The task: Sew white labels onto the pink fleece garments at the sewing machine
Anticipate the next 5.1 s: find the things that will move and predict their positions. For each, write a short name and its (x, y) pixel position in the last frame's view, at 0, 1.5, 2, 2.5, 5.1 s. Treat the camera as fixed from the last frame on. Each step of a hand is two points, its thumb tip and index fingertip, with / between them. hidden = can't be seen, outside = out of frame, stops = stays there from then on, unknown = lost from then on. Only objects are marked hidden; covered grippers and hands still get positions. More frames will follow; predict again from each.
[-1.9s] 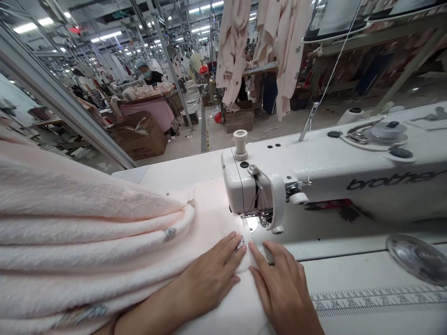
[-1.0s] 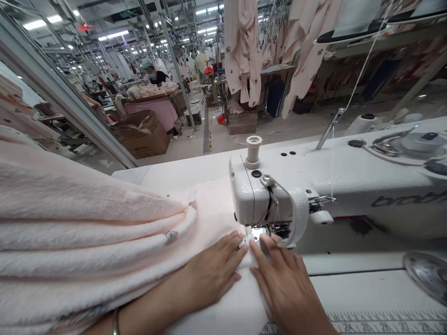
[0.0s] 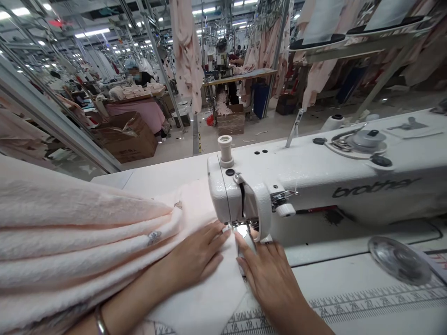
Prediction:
pink fleece garment: (122, 244) (57, 208) (57, 208) (57, 208) hidden
pink fleece garment: hidden hidden outside (21, 283) hidden

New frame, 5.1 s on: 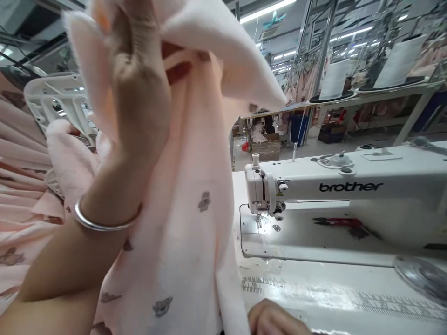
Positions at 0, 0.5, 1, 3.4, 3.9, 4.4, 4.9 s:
pink fleece garment: (182, 195) (170, 204) (164, 209) (163, 198) (163, 198) (163, 198) (171, 201)
small white label: hidden hidden hidden (255, 231) (252, 230) (255, 233) (249, 218)

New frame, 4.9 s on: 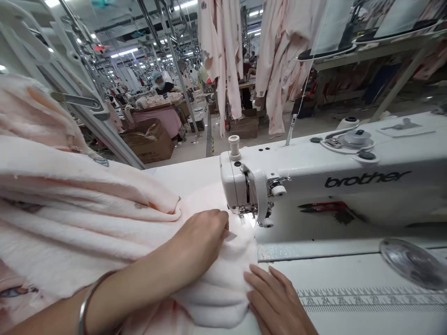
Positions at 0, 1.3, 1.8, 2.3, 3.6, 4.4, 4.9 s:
pink fleece garment: (115, 219) (120, 226) (127, 224) (127, 224) (124, 228) (125, 226) (128, 226)
small white label: (228, 233) (242, 237) stops
left hand: (220, 230)/(224, 238) (241, 234)/(239, 238) (237, 233)/(238, 237) (237, 232)/(238, 237) (238, 278)/(245, 245) (238, 276)/(243, 244) (236, 275)/(243, 242)
right hand: (258, 300)/(248, 299) (244, 268)/(254, 241) (245, 268)/(250, 241) (245, 266)/(250, 241) (244, 265)/(255, 239) (246, 267)/(249, 241) (246, 266)/(248, 240)

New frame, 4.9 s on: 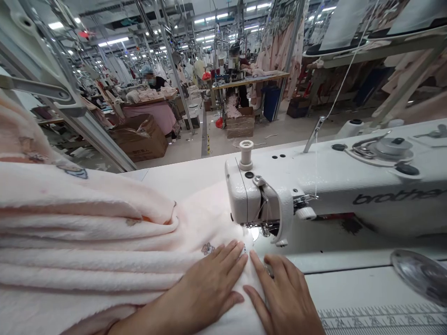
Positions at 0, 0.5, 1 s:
small white label: (245, 249) (242, 236) (243, 234)
left hand: (241, 296)/(248, 257) (238, 277)/(244, 243) (236, 274)/(242, 243)
right hand: (251, 284)/(254, 255) (246, 266)/(248, 243) (249, 266)/(250, 243)

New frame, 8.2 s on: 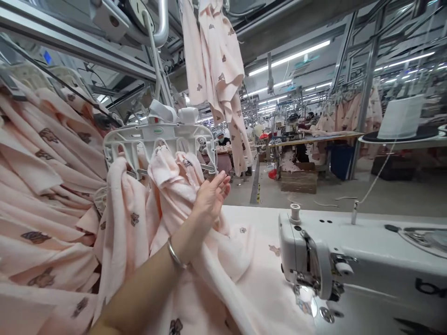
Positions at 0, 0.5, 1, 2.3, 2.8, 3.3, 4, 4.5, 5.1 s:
pink fleece garment: (206, 265) (206, 265) (206, 265) (197, 235) (200, 234) (202, 239) stops
small white label: hidden (220, 172) outside hidden hidden (301, 308) stops
left hand: (228, 174)/(224, 175) (222, 172)/(227, 171) outside (281, 286)/(287, 294) (281, 308)/(281, 314) (301, 304)/(297, 311) (296, 304)/(293, 308) stops

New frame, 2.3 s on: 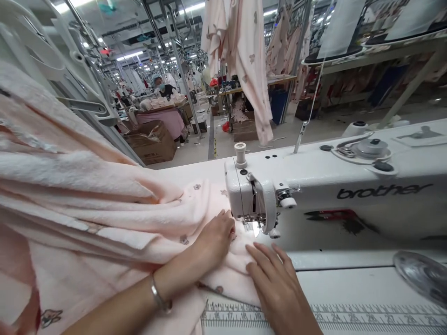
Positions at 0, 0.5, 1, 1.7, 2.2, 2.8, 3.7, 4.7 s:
pink fleece garment: (119, 223) (123, 221) (132, 223) (135, 224) (134, 225) (134, 225) stops
small white label: hidden hidden (247, 242) (246, 241) (246, 241) (246, 240) (246, 243) (244, 231)
left hand: (230, 232)/(235, 237) (230, 254)/(230, 260) (246, 239)/(244, 245) (243, 239)/(241, 244) (244, 240)/(242, 243) (244, 239)/(241, 244) (240, 278)/(246, 254) (238, 267)/(247, 241)
right hand: (263, 275)/(250, 275) (249, 278)/(244, 280) (254, 267)/(259, 282) (255, 274)/(256, 249) (256, 273)/(256, 249) (255, 274)/(260, 247) (254, 275)/(253, 249) (251, 259)/(249, 239)

